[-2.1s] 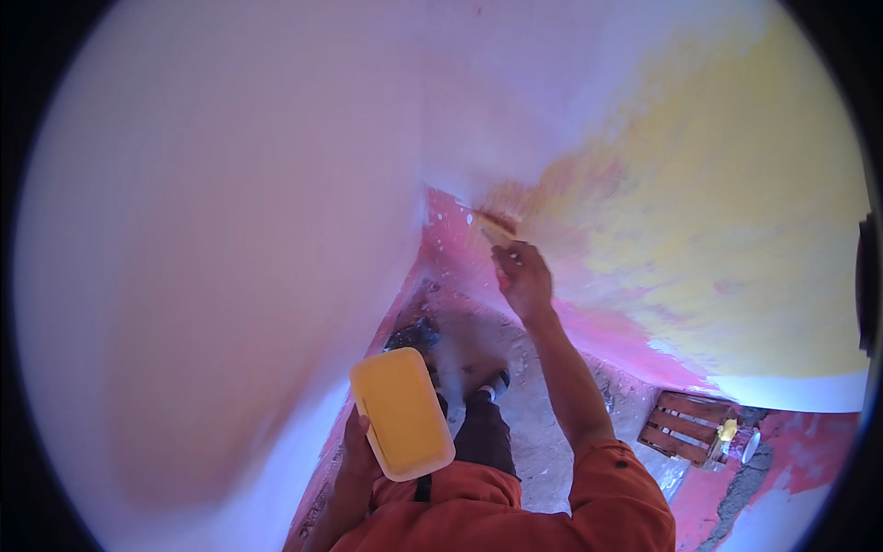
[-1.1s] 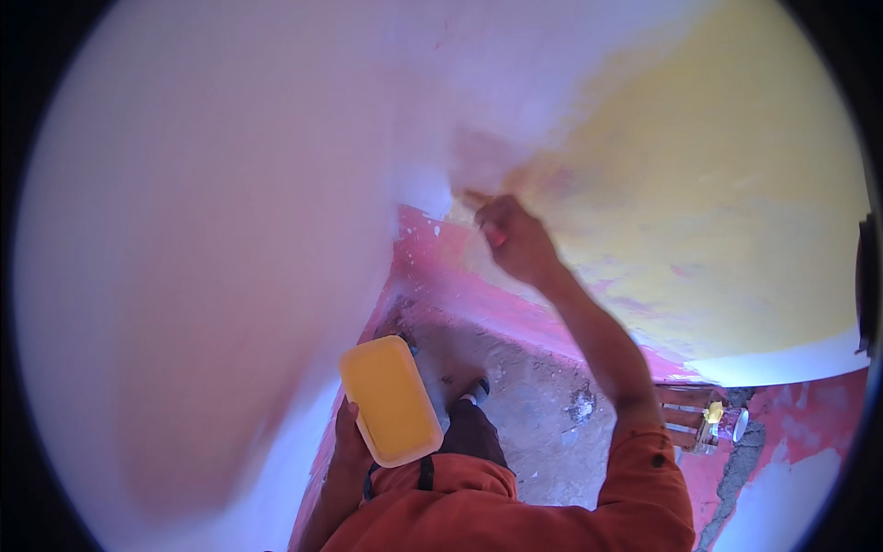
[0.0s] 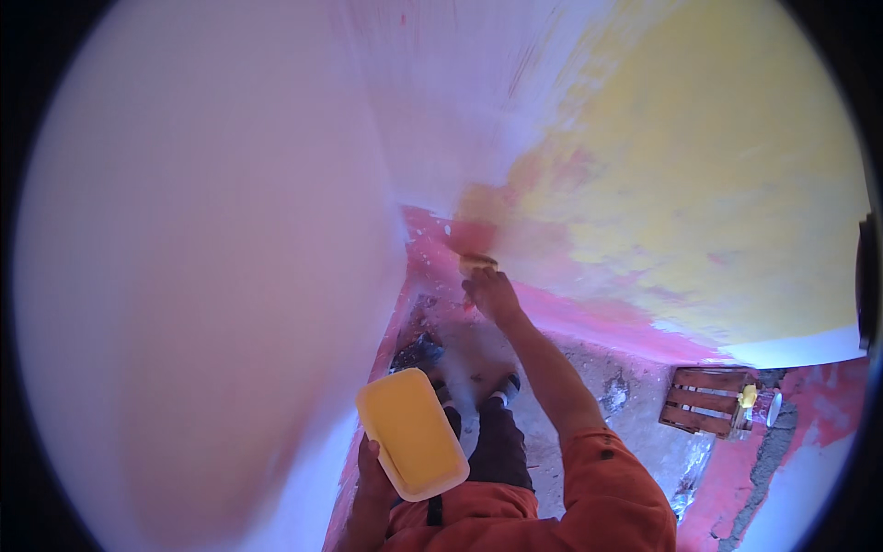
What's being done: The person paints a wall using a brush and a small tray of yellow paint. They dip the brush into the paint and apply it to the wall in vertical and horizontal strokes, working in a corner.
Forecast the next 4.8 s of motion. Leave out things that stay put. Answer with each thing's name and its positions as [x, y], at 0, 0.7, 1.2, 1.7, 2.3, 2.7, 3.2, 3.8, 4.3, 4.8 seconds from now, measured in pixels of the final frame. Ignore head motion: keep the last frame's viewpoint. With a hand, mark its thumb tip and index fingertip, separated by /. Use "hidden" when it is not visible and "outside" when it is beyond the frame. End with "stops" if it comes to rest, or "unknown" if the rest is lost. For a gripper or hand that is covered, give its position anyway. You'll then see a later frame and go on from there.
wide paintbrush with red-tipped handle: [476, 268] [478, 304] [479, 301] [453, 304] [475, 233] [461, 271] [449, 272] [454, 286] [474, 198] [460, 251]
left hand: [371, 441]/[394, 414] [366, 434]/[389, 406] [367, 434]/[390, 406] [362, 444]/[382, 415] [366, 436]/[391, 408] [367, 438]/[388, 412] [365, 440]/[390, 413] [367, 438]/[390, 411] [371, 426]/[400, 397] [366, 442]/[391, 414]
right hand: [471, 298]/[465, 287] [483, 323]/[478, 302] [474, 315]/[470, 298] [453, 308]/[452, 309] [476, 275]/[463, 281] [455, 292]/[453, 295] [443, 294]/[438, 305] [452, 296]/[447, 308] [475, 225]/[460, 231] [453, 274]/[457, 275]

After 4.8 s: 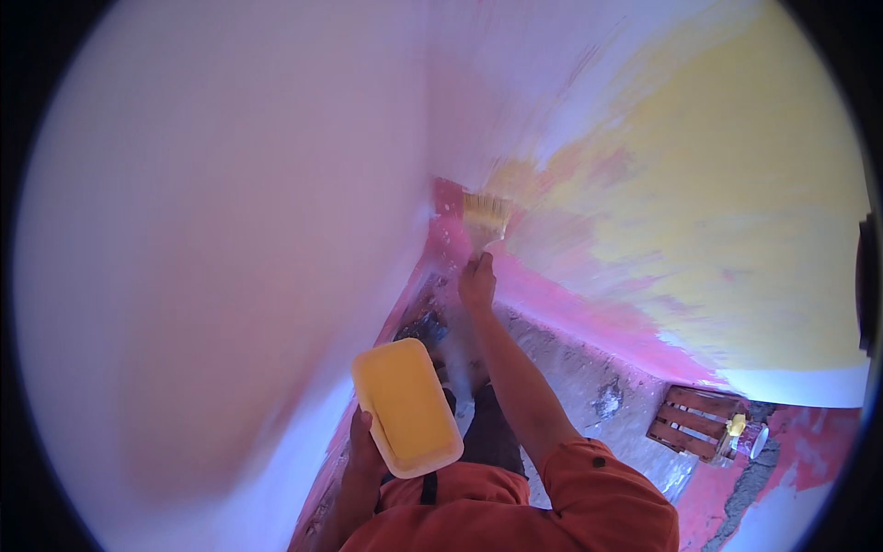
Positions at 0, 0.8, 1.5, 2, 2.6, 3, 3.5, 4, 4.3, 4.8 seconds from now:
wide paintbrush with red-tipped handle: [481, 235] [485, 278] [506, 277] [568, 217] [518, 239] [483, 278] [487, 279] [489, 263] [481, 265] [569, 201]
plastic tray of yellow paint: [407, 408] [412, 401] [407, 407] [418, 391] [410, 398] [398, 417] [399, 414] [399, 412] [396, 416] [414, 389]
left hand: [363, 411]/[391, 387] [371, 400]/[394, 379] [369, 405]/[392, 386] [375, 391]/[403, 368] [368, 397]/[395, 376] [360, 421]/[382, 399] unknown
right hand: [472, 256]/[475, 258] [485, 291]/[476, 301] [492, 291]/[490, 295] [572, 247]/[552, 237] [503, 264]/[497, 269] [476, 287]/[473, 288] [480, 292]/[472, 299] [478, 288]/[470, 291] [474, 277]/[472, 282] [566, 233]/[550, 227]

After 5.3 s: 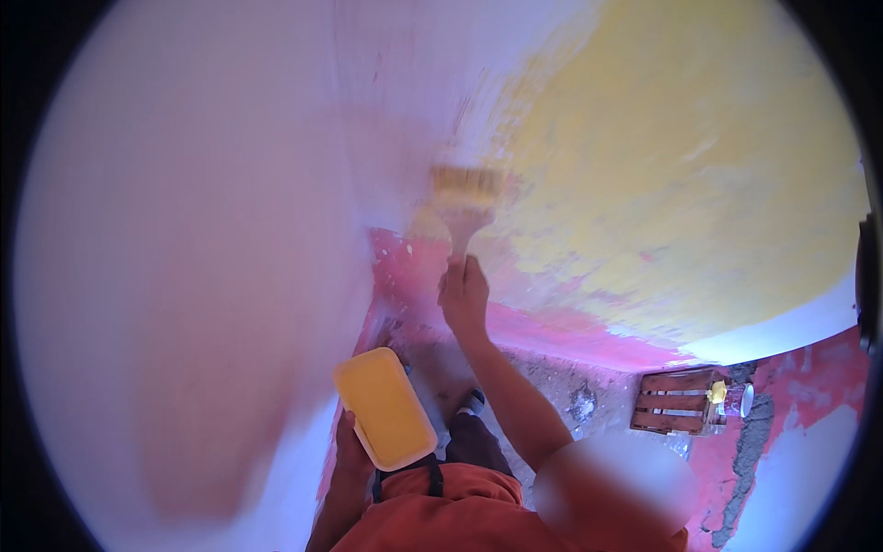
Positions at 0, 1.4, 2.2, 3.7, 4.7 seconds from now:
wide paintbrush with red-tipped handle: [464, 221] [455, 298] [463, 297] [472, 254] [464, 255]
plastic tray of yellow paint: [385, 408] [374, 434] [367, 437] [380, 433] [385, 425]
left hand: [349, 411]/[372, 390] [338, 438]/[354, 417] [332, 443]/[351, 426] [340, 440]/[363, 419] [347, 428]/[370, 408]
right hand: [455, 257]/[450, 266] [453, 321]/[449, 327] [452, 314]/[448, 318] [469, 271]/[455, 278] [462, 271]/[455, 279]

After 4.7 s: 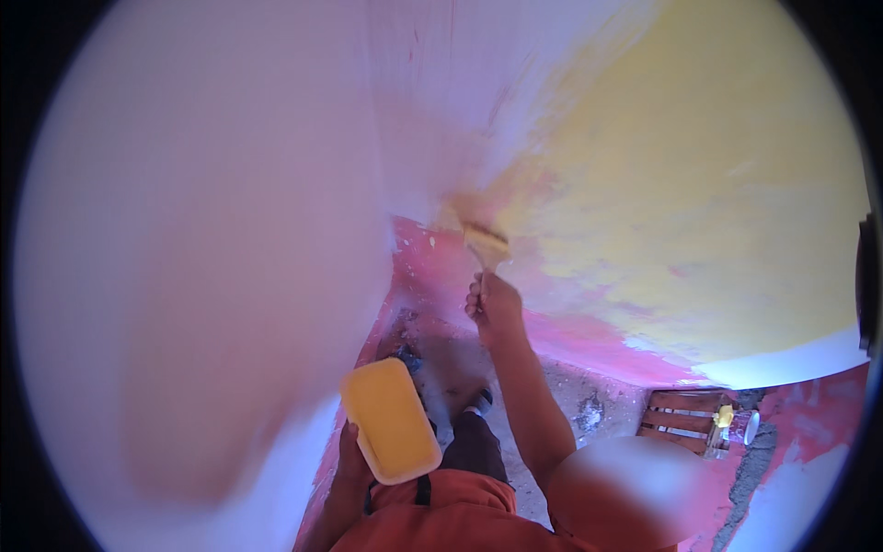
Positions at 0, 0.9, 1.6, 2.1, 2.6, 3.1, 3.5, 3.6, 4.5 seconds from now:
wide paintbrush with red-tipped handle: [487, 254] [493, 374] [499, 363] [475, 363] [475, 357] [521, 292] [483, 209] [479, 224] [443, 200]
plastic tray of yellow paint: [390, 421] [466, 367] [473, 379] [461, 377] [462, 377] [440, 375] [416, 387] [414, 389] [411, 395]
left hand: [352, 420]/[376, 401] [435, 360]/[453, 339] [446, 371]/[460, 347] [432, 367]/[451, 341] [431, 370]/[452, 344] [408, 371]/[425, 345] [382, 386]/[397, 350] [380, 387]/[395, 352] [378, 393]/[402, 368]
right hand: [484, 270]/[475, 278] [512, 369]/[523, 355] [519, 359]/[517, 353] [501, 409]/[482, 391] [500, 402]/[487, 382] [550, 303]/[550, 289] [474, 261]/[471, 247] [469, 269]/[467, 255] [453, 226]/[441, 211]

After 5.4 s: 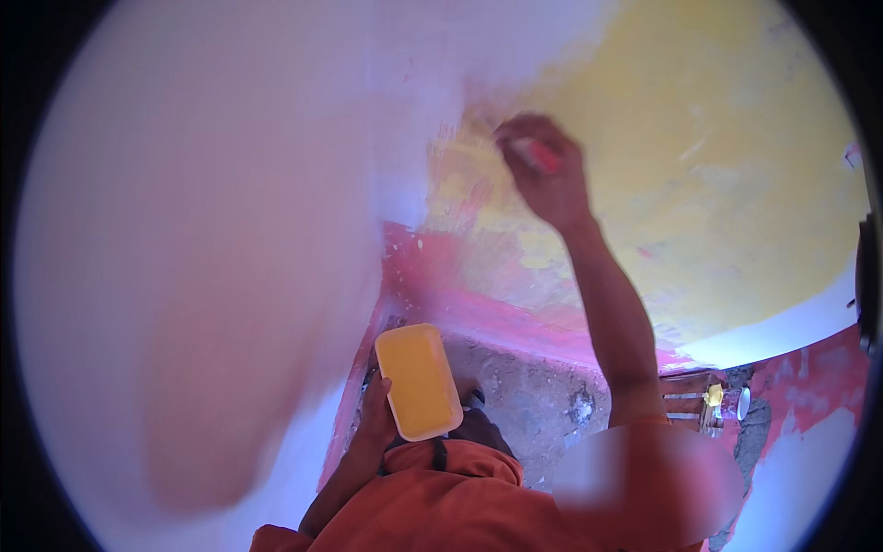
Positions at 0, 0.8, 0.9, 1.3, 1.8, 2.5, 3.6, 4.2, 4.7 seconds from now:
wide paintbrush with red-tipped handle: [521, 144] [466, 271] [460, 253] [536, 116] [479, 212] [494, 170] [456, 184] [476, 142] [509, 39]
right hand: [503, 154]/[497, 139] [462, 298]/[460, 291] [470, 279]/[463, 268] [544, 129]/[534, 108] [487, 249]/[484, 234] [512, 194]/[507, 188] [461, 221]/[457, 212] [479, 199]/[475, 181] [499, 68]/[487, 46]

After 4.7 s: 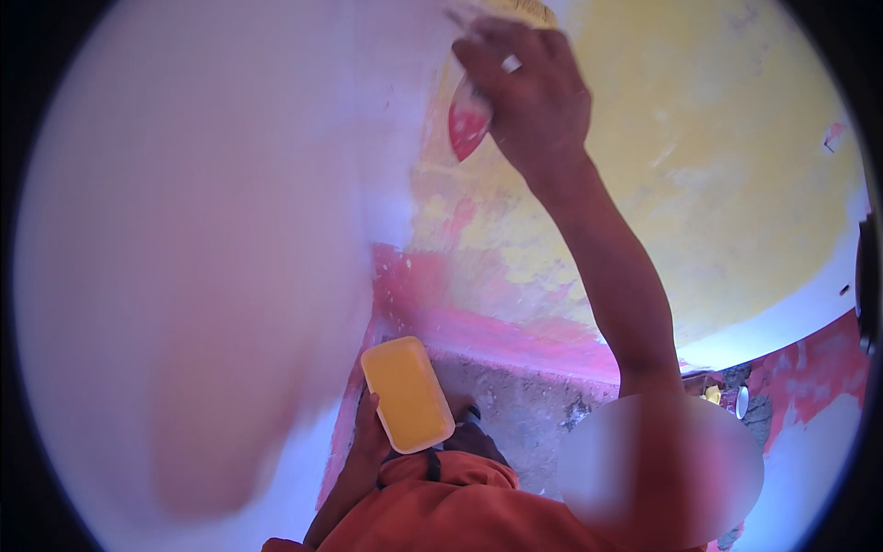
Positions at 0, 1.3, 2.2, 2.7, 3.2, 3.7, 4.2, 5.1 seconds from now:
wide paintbrush with red-tipped handle: [480, 62] [457, 266] [430, 314] [438, 277] [432, 254] [429, 310] [529, 181] [465, 291]
plastic tray of yellow paint: [407, 395] [405, 404] [395, 416] [392, 417] [380, 418] [374, 419] [387, 403] [389, 412]
left hand: [375, 393]/[396, 369] [372, 400]/[390, 384] [365, 414]/[385, 404] [360, 419]/[380, 407] [345, 422]/[368, 406] [341, 420]/[359, 405] [355, 403]/[377, 387] [357, 411]/[376, 397]
right hand: [472, 91]/[459, 71] [447, 296]/[447, 292] [437, 340]/[432, 327] [443, 302]/[436, 291] [437, 274]/[433, 266] [432, 328]/[426, 320] [526, 213]/[520, 196] [469, 312]/[464, 301]

